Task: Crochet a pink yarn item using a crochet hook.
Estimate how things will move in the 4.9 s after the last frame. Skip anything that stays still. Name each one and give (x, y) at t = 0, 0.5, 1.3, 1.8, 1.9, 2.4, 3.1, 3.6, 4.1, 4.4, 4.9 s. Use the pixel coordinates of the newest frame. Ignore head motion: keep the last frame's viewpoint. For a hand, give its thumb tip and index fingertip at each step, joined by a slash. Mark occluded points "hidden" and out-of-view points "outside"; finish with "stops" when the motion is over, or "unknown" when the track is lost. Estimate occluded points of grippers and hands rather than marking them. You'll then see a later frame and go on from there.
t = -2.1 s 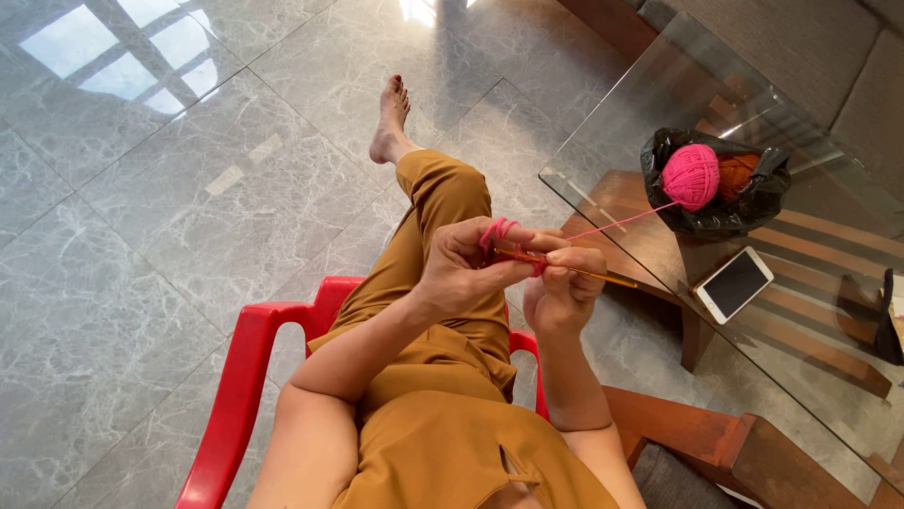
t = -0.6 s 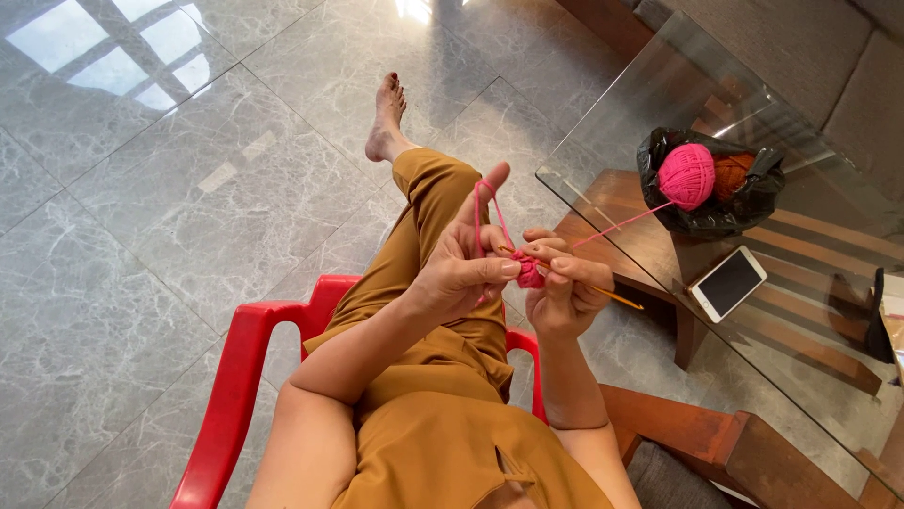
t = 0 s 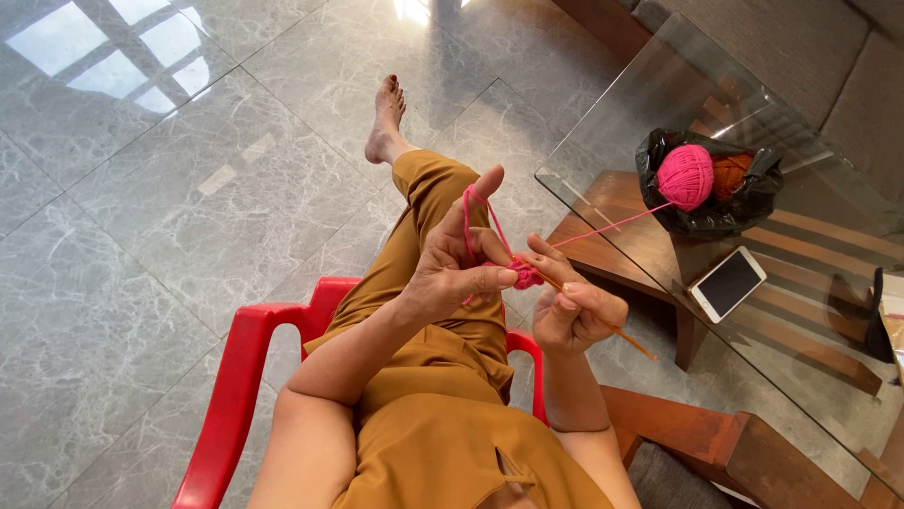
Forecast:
orange crochet hook: (585, 308) (577, 312) (593, 304) (567, 332) (569, 329) (590, 300) (553, 300) (591, 301) (595, 310) (584, 317) (602, 315)
small pink crochet piece: (523, 274) (510, 275) (520, 276) (508, 282) (513, 281) (531, 276) (541, 269) (533, 271) (534, 274) (525, 275) (519, 290)
left hand: (516, 285)/(490, 171) (505, 272)/(493, 178) (518, 280)/(514, 190) (506, 283)/(511, 192) (513, 289)/(507, 196) (524, 284)/(528, 212) (538, 276)/(474, 184) (527, 276)/(481, 167) (524, 279)/(483, 163) (521, 271)/(479, 159) (516, 280)/(498, 174)
right hand: (569, 306)/(568, 292) (554, 306)/(558, 290) (578, 307)/(578, 290) (542, 328)/(546, 309) (544, 328)/(547, 309) (574, 306)/(572, 292) (534, 276)/(541, 287) (573, 302)/(571, 287) (580, 311)/(582, 294) (562, 315)/(566, 298) (585, 320)/(585, 303)

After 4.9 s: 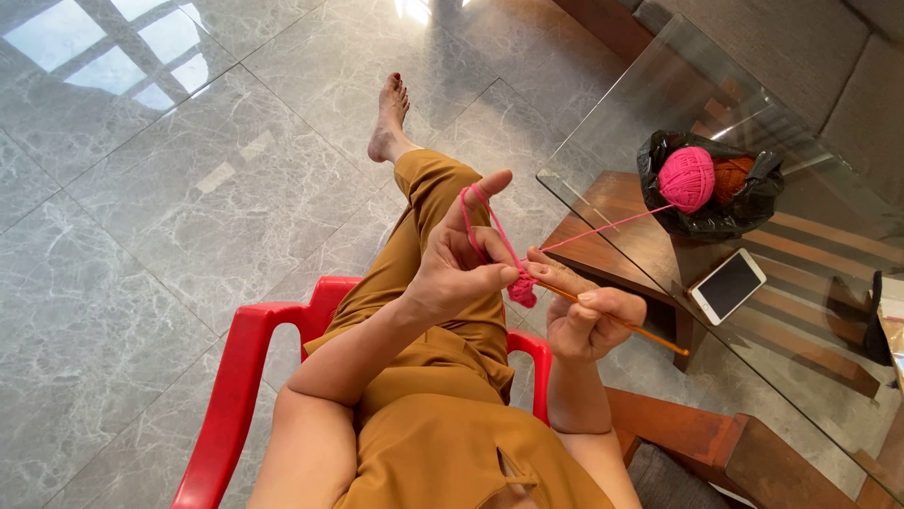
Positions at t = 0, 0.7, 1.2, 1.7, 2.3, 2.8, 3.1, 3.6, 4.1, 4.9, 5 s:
orange crochet hook: (605, 314) (588, 256) (539, 284) (588, 291) (595, 299) (588, 319) (597, 279) (543, 256) (555, 259) (715, 362) (691, 342)
small pink crochet piece: (521, 288) (543, 267) (523, 252) (531, 270) (523, 279) (500, 294) (507, 291) (516, 254) (520, 262) (718, 358) (700, 340)
left hand: (518, 279)/(500, 172) (534, 294)/(522, 183) (528, 258)/(470, 174) (523, 276)/(491, 162) (522, 283)/(505, 163) (501, 280)/(511, 183) (516, 290)/(524, 203) (518, 253)/(504, 185) (518, 271)/(492, 178) (462, 298)/(475, 315) (493, 237)/(533, 178)
right hand: (587, 319)/(588, 302) (587, 257)/(578, 252) (514, 271)/(520, 272) (571, 295)/(570, 281) (581, 301)/(581, 288) (572, 323)/(567, 303) (596, 288)/(584, 275) (530, 256)/(525, 254) (539, 257)/(537, 251) (736, 338)/(733, 331) (718, 325)/(721, 321)

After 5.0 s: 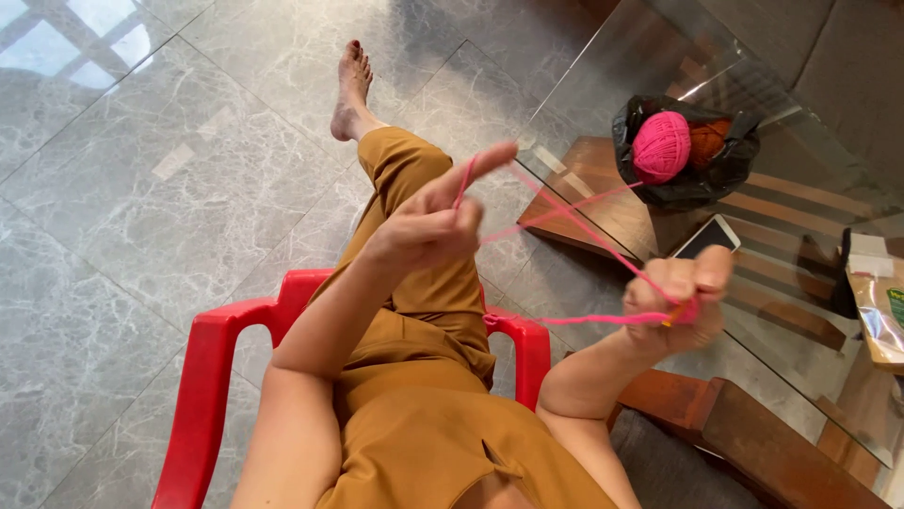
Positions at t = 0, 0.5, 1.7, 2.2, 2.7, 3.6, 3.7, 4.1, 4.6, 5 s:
orange crochet hook: (675, 314) (621, 245) (544, 258) (559, 240) (578, 235) (581, 245) (581, 249) (561, 271) (527, 258) (565, 264)
small pink crochet piece: (684, 311) (596, 269) (508, 237) (514, 246) (510, 253) (509, 246) (510, 245) (511, 231) (506, 232) (500, 244)
left hand: (469, 218)/(508, 150) (456, 199)/(475, 121) (510, 247)/(462, 144) (503, 258)/(482, 150) (497, 258)/(494, 168) (497, 241)/(484, 165) (498, 235)/(483, 165) (499, 218)/(473, 169) (502, 225)/(478, 167) (491, 231)/(474, 167)
right hand: (702, 295)/(705, 291) (628, 249)/(620, 245) (518, 248)/(520, 239) (555, 246)/(551, 239) (571, 242)/(562, 234) (560, 246)/(554, 239) (554, 248)/(550, 240) (530, 253)/(534, 243) (504, 249)/(509, 245) (546, 258)/(543, 248)

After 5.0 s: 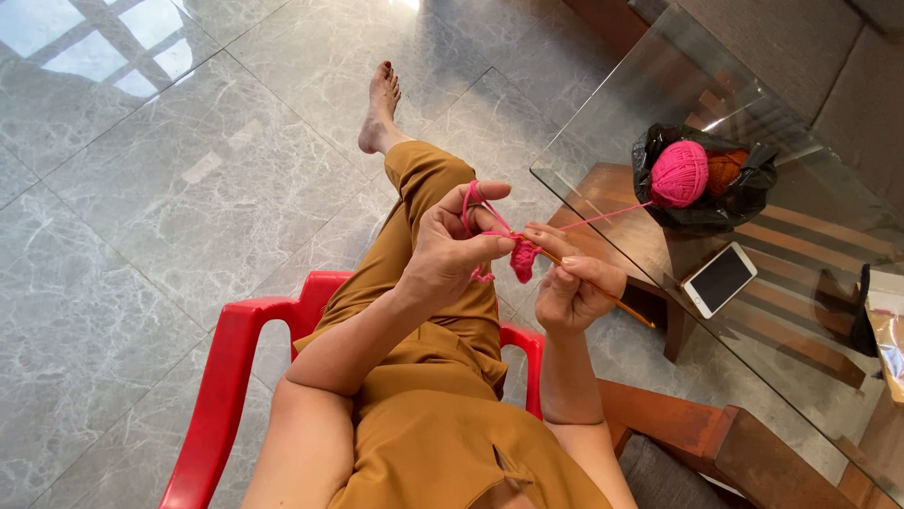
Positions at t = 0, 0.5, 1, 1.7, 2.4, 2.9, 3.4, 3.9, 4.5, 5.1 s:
orange crochet hook: (585, 281) (595, 277) (578, 257) (560, 268) (579, 272) (578, 295) (578, 300) (581, 261) (572, 248) (551, 271)
small pink crochet piece: (523, 259) (520, 270) (529, 265) (535, 249) (526, 253) (517, 257) (499, 270) (513, 275) (537, 256) (528, 250)
left hand: (514, 246)/(501, 185) (511, 247)/(504, 197) (517, 258)/(517, 204) (530, 250)/(522, 187) (527, 255)/(523, 191) (519, 248)/(520, 207) (507, 265)/(512, 228) (518, 263)/(514, 252) (535, 252)/(480, 144) (527, 249)/(500, 164)
right hand: (567, 275)/(564, 265) (582, 273)/(579, 263) (572, 260)/(570, 251) (540, 266)/(546, 253) (565, 270)/(565, 254) (560, 286)/(561, 272) (555, 296)/(561, 279) (590, 265)/(579, 255) (579, 247)/(571, 246) (534, 266)/(539, 262)

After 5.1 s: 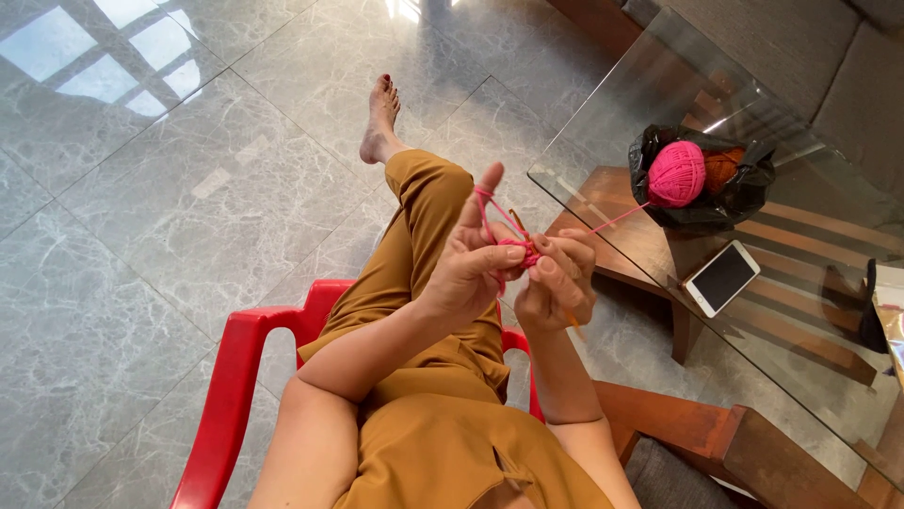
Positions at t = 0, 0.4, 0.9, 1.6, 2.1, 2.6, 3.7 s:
orange crochet hook: (547, 274) (577, 267) (576, 267) (583, 297) (596, 298) (609, 294) (613, 256)
small pink crochet piece: (524, 254) (534, 258) (536, 268) (523, 262) (509, 271) (510, 268) (592, 271)
left hand: (522, 254)/(494, 170) (530, 274)/(520, 181) (530, 271)/(509, 163) (522, 258)/(501, 163) (506, 267)/(504, 177) (520, 282)/(528, 190) (487, 271)/(502, 273)
right hand: (530, 270)/(535, 266) (560, 265)/(558, 255) (565, 271)/(562, 263) (563, 295)/(566, 280) (581, 300)/(579, 282) (589, 294)/(587, 281) (619, 257)/(612, 249)

